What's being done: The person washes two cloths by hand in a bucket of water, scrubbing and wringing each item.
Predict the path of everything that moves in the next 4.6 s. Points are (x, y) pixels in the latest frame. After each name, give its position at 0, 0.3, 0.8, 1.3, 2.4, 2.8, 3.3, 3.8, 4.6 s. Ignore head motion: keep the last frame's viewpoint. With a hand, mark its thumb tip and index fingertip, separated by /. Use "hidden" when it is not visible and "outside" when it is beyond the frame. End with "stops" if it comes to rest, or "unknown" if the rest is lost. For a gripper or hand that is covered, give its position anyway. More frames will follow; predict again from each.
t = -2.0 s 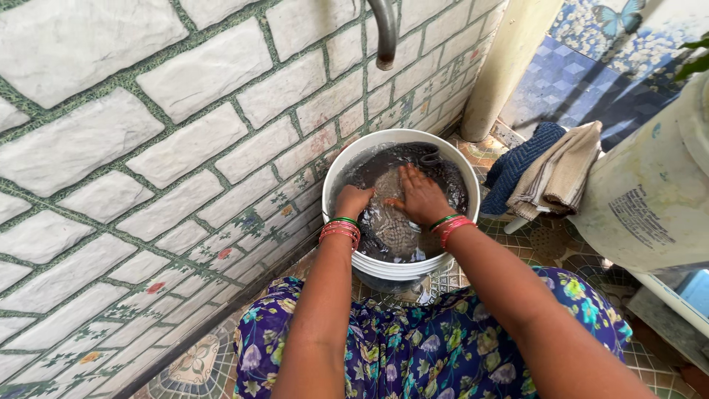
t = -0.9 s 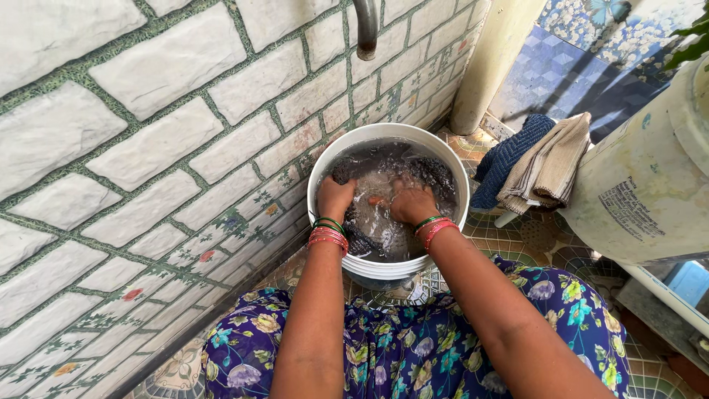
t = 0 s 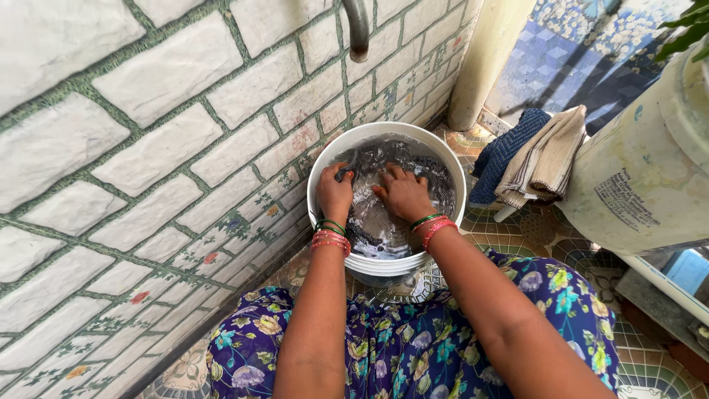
dark grey mat with beige centre: (377, 208) (384, 211) (381, 190) (375, 205) (384, 188) (382, 197) (395, 225) (377, 190) (408, 128)
left hand: (351, 173)/(344, 165) (363, 158)/(362, 151) (347, 137)/(340, 126) (338, 160)/(332, 154) (342, 144)/(334, 140) (341, 149)/(346, 140) (385, 182)/(389, 161) (361, 133)/(358, 123) (333, 128)/(335, 117)
right hand: (372, 193)/(379, 174) (386, 165)/(382, 134) (411, 114)/(416, 101) (394, 161)/(406, 148) (422, 124)/(421, 115) (460, 112)/(451, 125) (404, 171)/(424, 192) (406, 120)/(402, 82) (469, 39)/(474, 4)

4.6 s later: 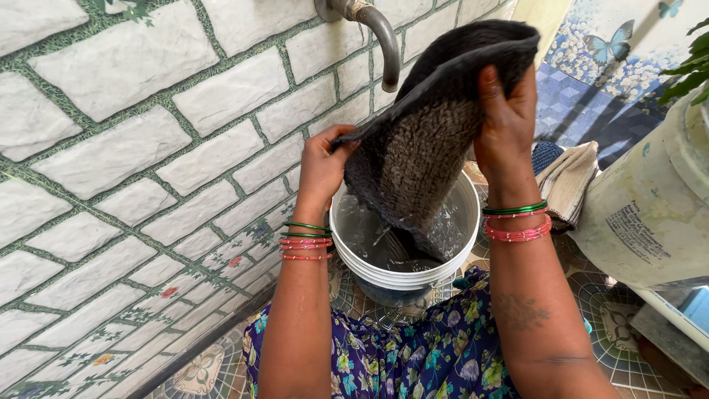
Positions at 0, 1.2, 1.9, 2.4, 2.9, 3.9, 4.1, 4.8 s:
dark grey mat with beige centre: (427, 144) (428, 167) (407, 235) (402, 230) (407, 189) (404, 211) (403, 224) (400, 220)
left hand: (357, 141)/(360, 131) (383, 158)/(357, 138) (367, 237)/(366, 231) (370, 237)/(366, 231) (360, 193)/(346, 191) (361, 215)/(367, 203) (359, 230)/(362, 224) (395, 224)/(380, 201)
right hand: (485, 70)/(490, 42) (513, 78)/(514, 62) (419, 204)/(418, 187) (418, 202)/(416, 188) (438, 125)/(431, 108) (427, 165)/(424, 149) (420, 188)/(415, 171) (401, 193)/(393, 180)

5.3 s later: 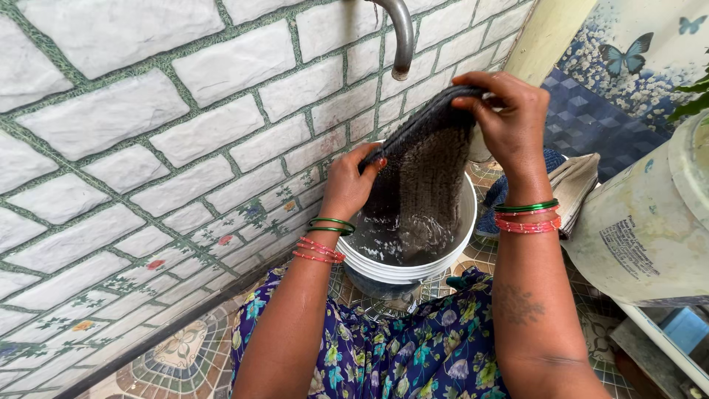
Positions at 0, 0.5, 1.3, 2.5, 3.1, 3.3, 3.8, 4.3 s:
dark grey mat with beige centre: (421, 177) (415, 176) (395, 170) (401, 152) (437, 135) (410, 144) (406, 151) (445, 142)
left hand: (383, 166)/(380, 146) (398, 148)/(392, 135) (366, 136)/(374, 124) (369, 138)/(412, 130) (431, 179)/(418, 133) (414, 160)/(389, 127) (405, 161)/(372, 135) (430, 183)/(422, 159)
right hand: (454, 100)/(456, 82) (426, 91)/(439, 75) (418, 141)/(397, 125) (460, 101)/(422, 84) (517, 85)/(489, 69) (461, 90)/(443, 89) (411, 176)/(434, 109) (446, 144)/(459, 127)

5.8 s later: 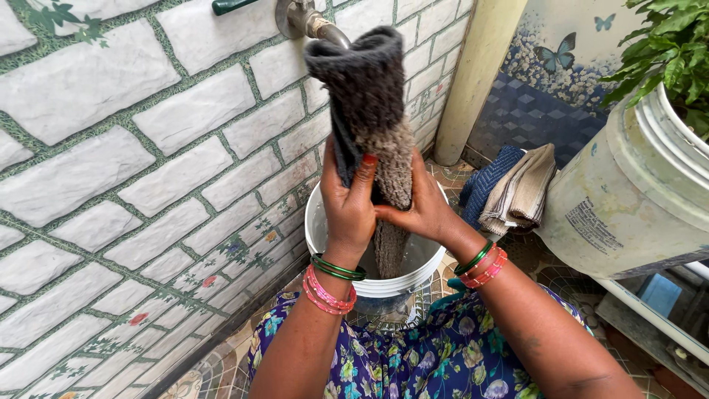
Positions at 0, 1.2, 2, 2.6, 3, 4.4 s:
dark grey mat with beige centre: (379, 150) (326, 158) (381, 137) (337, 158) (404, 191) (381, 221)
left hand: (373, 157)/(358, 125) (306, 152)/(298, 126) (395, 182)/(388, 160) (352, 173)/(362, 154) (393, 214)/(409, 206) (348, 225)/(333, 208)
right hand: (376, 209)/(408, 136) (365, 226)/(362, 173) (382, 189)/(407, 145) (400, 167)/(400, 146) (409, 202)/(396, 151) (383, 218)/(390, 209)

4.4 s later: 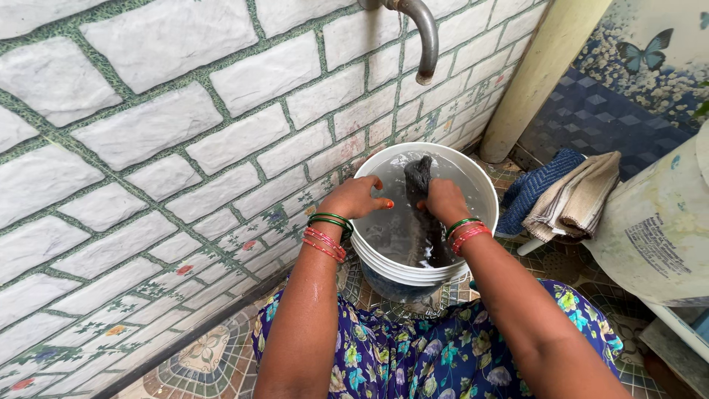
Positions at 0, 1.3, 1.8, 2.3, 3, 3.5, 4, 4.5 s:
dark grey mat with beige centre: (421, 208) (424, 187) (412, 212) (407, 210) (410, 207) (406, 211) (441, 183) (421, 211)
left hand: (392, 207)/(378, 187) (393, 166)/(394, 150) (384, 211)/(370, 202) (398, 196)/(389, 200) (392, 206)/(387, 199) (389, 209)/(387, 208) (410, 173)/(406, 165) (406, 184)/(405, 177)
right hand: (423, 206)/(432, 197) (458, 163)/(453, 149) (439, 223)/(438, 214) (421, 224)/(427, 218) (431, 201)/(430, 196) (421, 202)/(419, 199) (458, 157)/(458, 152) (414, 204)/(419, 182)

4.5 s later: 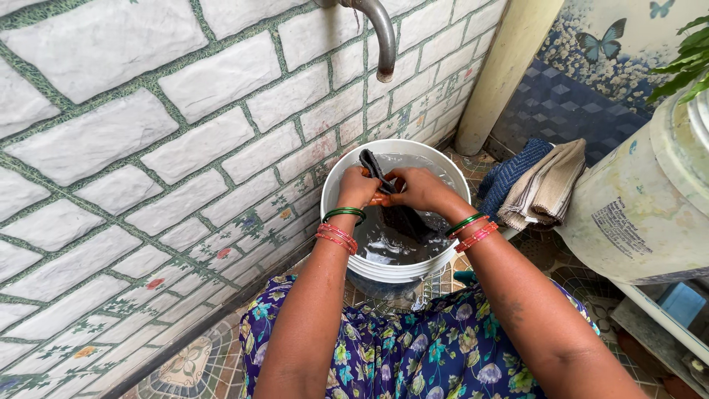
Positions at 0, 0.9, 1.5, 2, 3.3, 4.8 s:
dark grey mat with beige centre: (394, 208) (387, 189) (411, 158) (396, 156) (379, 199) (399, 161)
left hand: (378, 182)/(377, 176) (365, 191)/(350, 186) (381, 162)/(376, 154) (304, 138)/(307, 120) (380, 134)/(368, 134) (344, 111)/(335, 108)
right hand: (386, 202)/(390, 179) (394, 177)/(397, 173) (451, 113)/(451, 105) (494, 85)/(493, 74) (393, 179)/(396, 143) (486, 87)/(482, 65)

